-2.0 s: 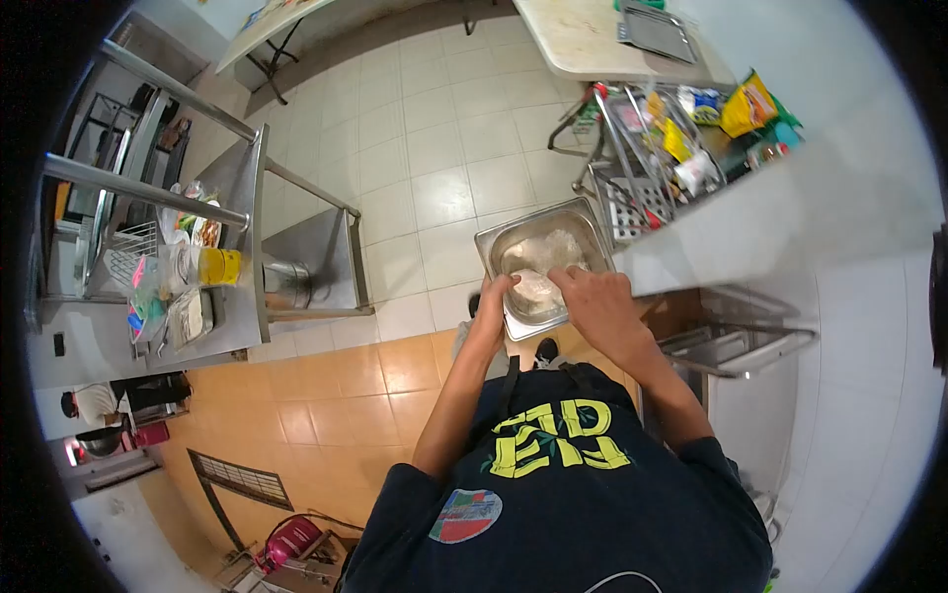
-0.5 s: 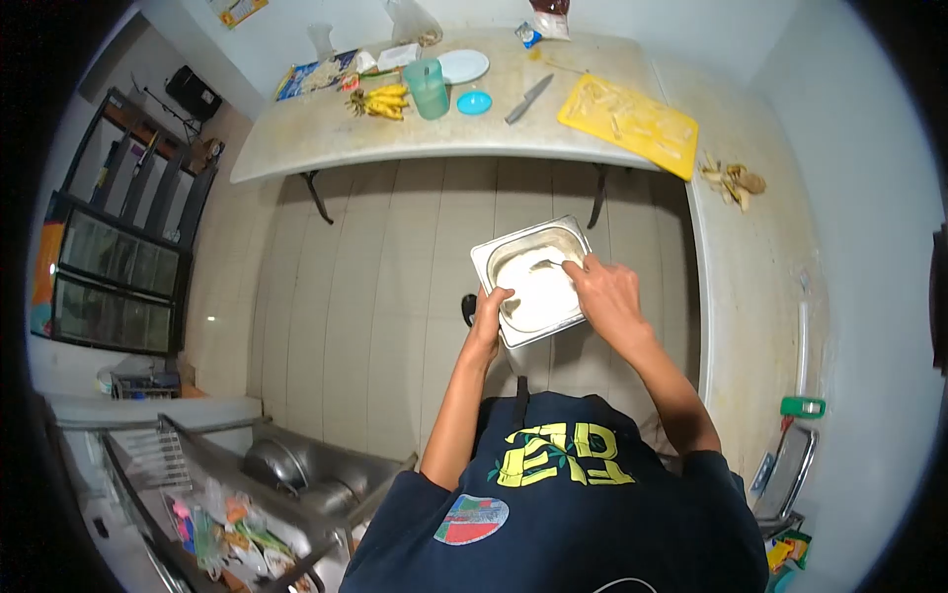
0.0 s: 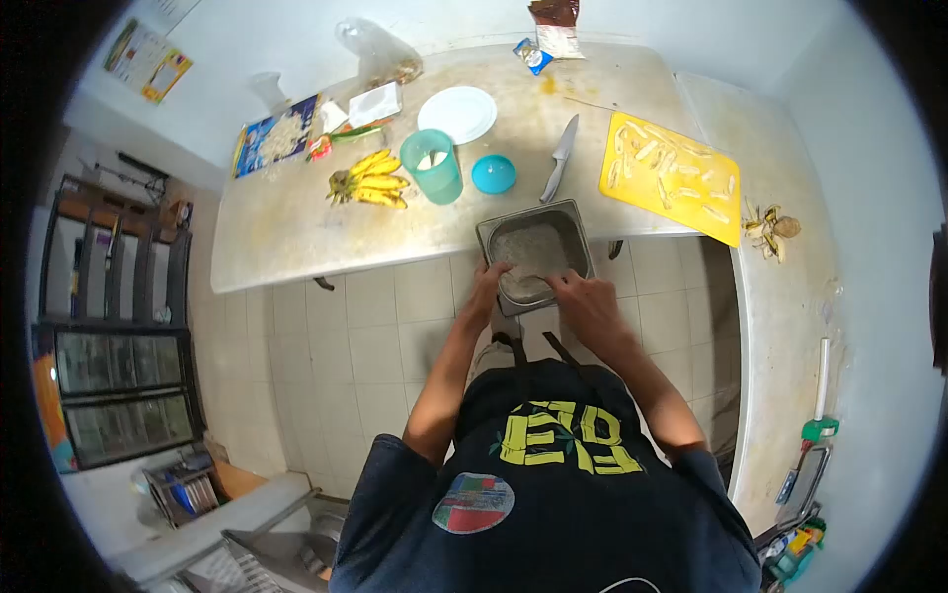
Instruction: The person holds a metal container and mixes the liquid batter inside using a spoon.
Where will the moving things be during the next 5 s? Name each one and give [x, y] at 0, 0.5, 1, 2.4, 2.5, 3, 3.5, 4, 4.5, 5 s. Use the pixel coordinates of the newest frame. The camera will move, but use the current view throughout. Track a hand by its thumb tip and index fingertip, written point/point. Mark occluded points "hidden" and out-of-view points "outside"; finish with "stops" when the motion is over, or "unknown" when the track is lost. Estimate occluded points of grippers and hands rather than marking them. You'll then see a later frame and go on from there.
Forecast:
square metal container: [535, 256] [563, 209] [575, 189] [568, 177] stops
metal spoon: [535, 277] [572, 203] [571, 191] [578, 167] [590, 176] [588, 179] [587, 190] [565, 186] [568, 169] [564, 166]
left hand: [504, 265]/[506, 256] [538, 204]/[539, 208] [549, 190]/[542, 194] [542, 176]/[541, 181] [541, 176]/[540, 181] [541, 175]/[538, 179] [542, 178]/[538, 182] stops
right hand: [569, 296]/[556, 284] [597, 217]/[590, 208] [591, 190]/[586, 192] [593, 180]/[585, 171] [604, 187]/[597, 181] [601, 184]/[595, 180] [594, 194]/[590, 192] [581, 190]/[580, 191] [580, 175]/[574, 171] [578, 170]/[570, 167]

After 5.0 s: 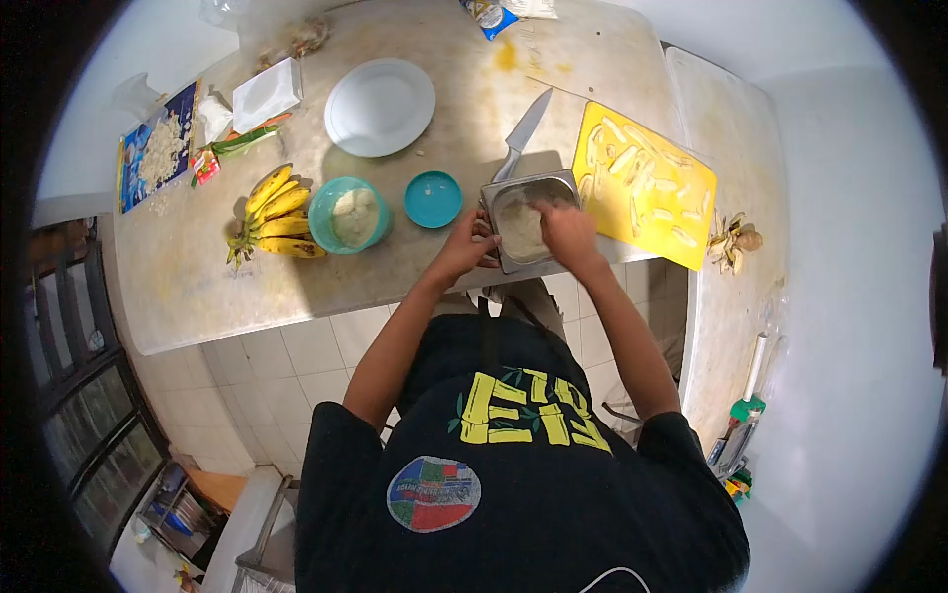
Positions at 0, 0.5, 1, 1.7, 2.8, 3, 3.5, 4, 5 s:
metal spoon: [529, 205] [524, 214] [522, 225] [562, 232] [546, 238] [518, 224] [566, 214] [518, 210] [517, 192]
right hand: [547, 214]/[537, 205] [538, 221]/[537, 217] [538, 227]/[535, 224] [578, 232]/[575, 228] [560, 240]/[557, 236] [532, 226]/[529, 222] [579, 226]/[573, 217] [539, 222]/[529, 210] [541, 209]/[525, 191]

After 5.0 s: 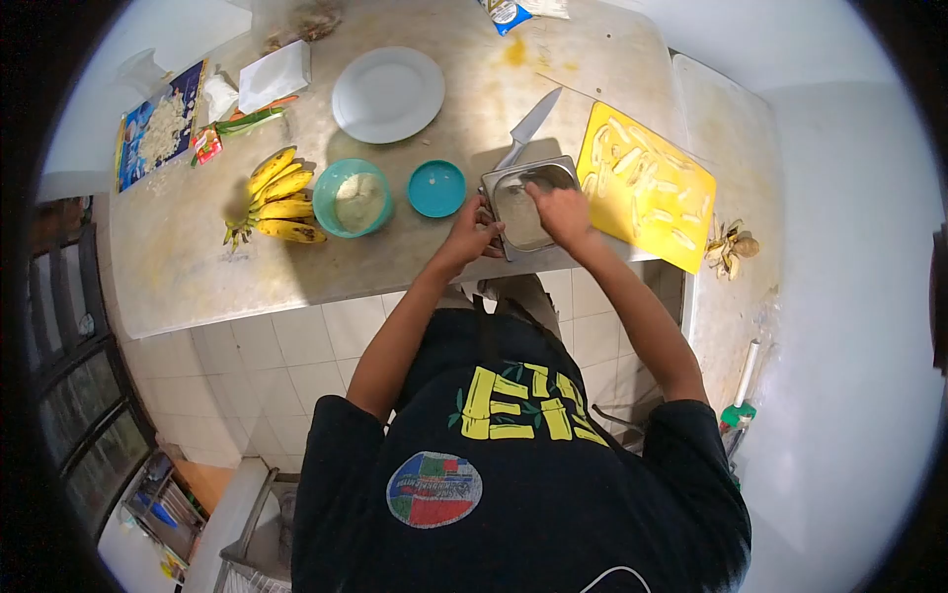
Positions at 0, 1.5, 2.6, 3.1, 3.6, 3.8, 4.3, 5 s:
metal spoon: [523, 185] [518, 183] [523, 208] [526, 189] [531, 196] [526, 204] [525, 180] [542, 206]
left hand: [503, 224]/[492, 205] [497, 217]/[484, 200] [500, 224]/[489, 207] [487, 214]/[475, 196] [506, 233]/[497, 220] [501, 222]/[482, 207] [488, 212]/[475, 186] [485, 225]/[473, 209]
right hand: [546, 204]/[530, 185] [539, 201]/[526, 186] [541, 201]/[538, 200] [537, 195]/[535, 194] [550, 202]/[548, 200] [544, 206]/[542, 202] [536, 185]/[536, 179] [553, 213]/[551, 208]

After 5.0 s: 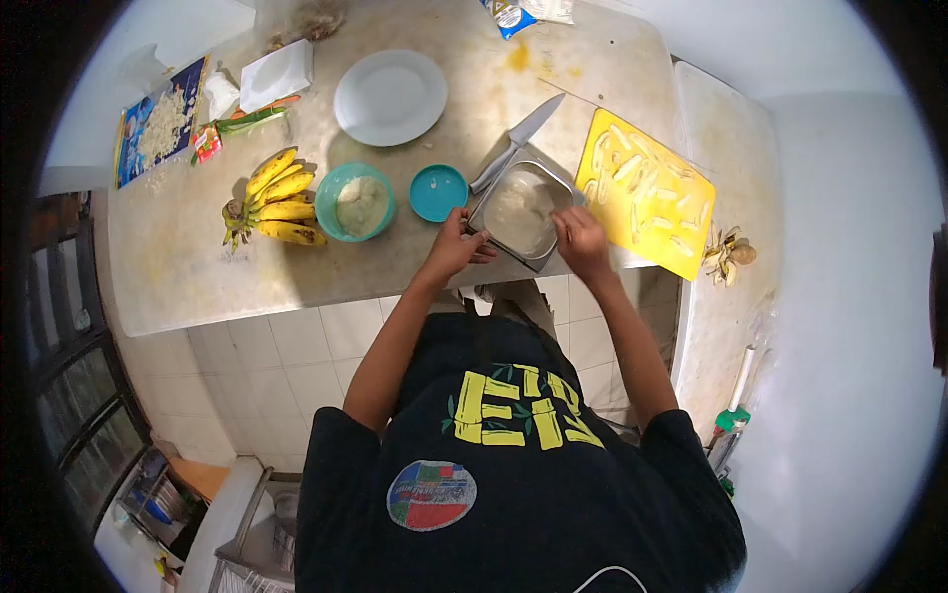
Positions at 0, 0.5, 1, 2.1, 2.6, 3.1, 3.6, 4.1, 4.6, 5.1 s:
metal spoon: [544, 213] [551, 213] [538, 228] [551, 193] [550, 208] [522, 224] [526, 198] [550, 204] [525, 240] [545, 235]
left hand: [486, 231]/[475, 215] [491, 246]/[485, 230] [499, 252]/[488, 241] [503, 255]/[492, 240] [486, 237]/[482, 214] [497, 216]/[484, 201] [498, 230]/[488, 214] [497, 253]/[485, 239] [493, 248]/[489, 237] [493, 215]/[486, 196]
right hand: [555, 221]/[552, 216] [566, 224]/[563, 220] [558, 240]/[553, 235] [562, 203]/[557, 197] [569, 220]/[563, 213] [536, 232]/[536, 228] [548, 211]/[545, 204] [565, 216]/[563, 212] [544, 246]/[541, 237] [562, 238]/[559, 237]

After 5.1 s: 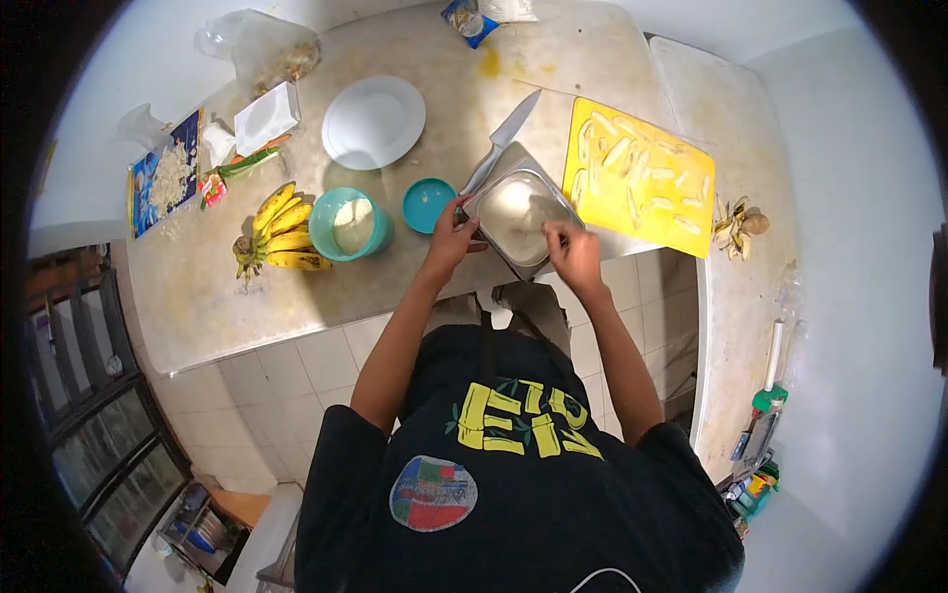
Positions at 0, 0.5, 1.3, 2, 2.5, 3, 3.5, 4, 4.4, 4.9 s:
metal spoon: [533, 230] [537, 242] [541, 213] [542, 227] [540, 230] [547, 234] [540, 226] [501, 216] [495, 217] [526, 216]
left hand: [479, 218]/[472, 201] [486, 251]/[472, 256] [484, 238]/[467, 241] [485, 232]/[464, 235] [484, 231]/[475, 205] [476, 226]/[471, 219] [475, 221]/[474, 224] [479, 223]/[480, 223] [468, 221]/[470, 222] [461, 215]/[462, 220]
right hand: [550, 230]/[549, 230] [557, 231]/[557, 229] [557, 225]/[556, 223] [554, 221]/[553, 223] [554, 217]/[551, 218] [562, 218]/[558, 218] [559, 216]/[554, 215] [522, 230]/[518, 219] [519, 240]/[506, 226] [557, 233]/[537, 218]

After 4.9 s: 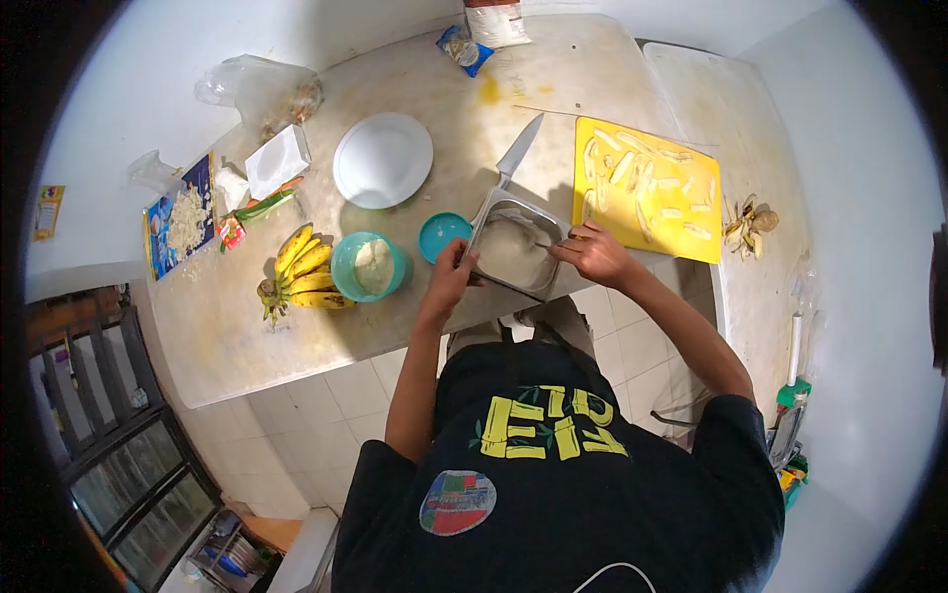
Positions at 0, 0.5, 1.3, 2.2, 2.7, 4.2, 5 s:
square metal container: [517, 245] [521, 248] [519, 238] [538, 251] stops
metal spoon: [539, 245] [525, 231] [543, 230] [532, 256] [549, 263] [555, 257] [559, 239]
left hand: [477, 250]/[478, 253] [482, 257]/[482, 260] [486, 258]/[485, 258] [502, 273]/[499, 270] [499, 272]/[495, 266] [510, 266]/[503, 262] [508, 258]/[500, 255]
right hand: [570, 258]/[550, 246] [561, 248]/[543, 233] [573, 247]/[558, 233] [561, 265]/[545, 252] [572, 278]/[554, 256] [568, 256]/[566, 257] [577, 245]/[571, 243]

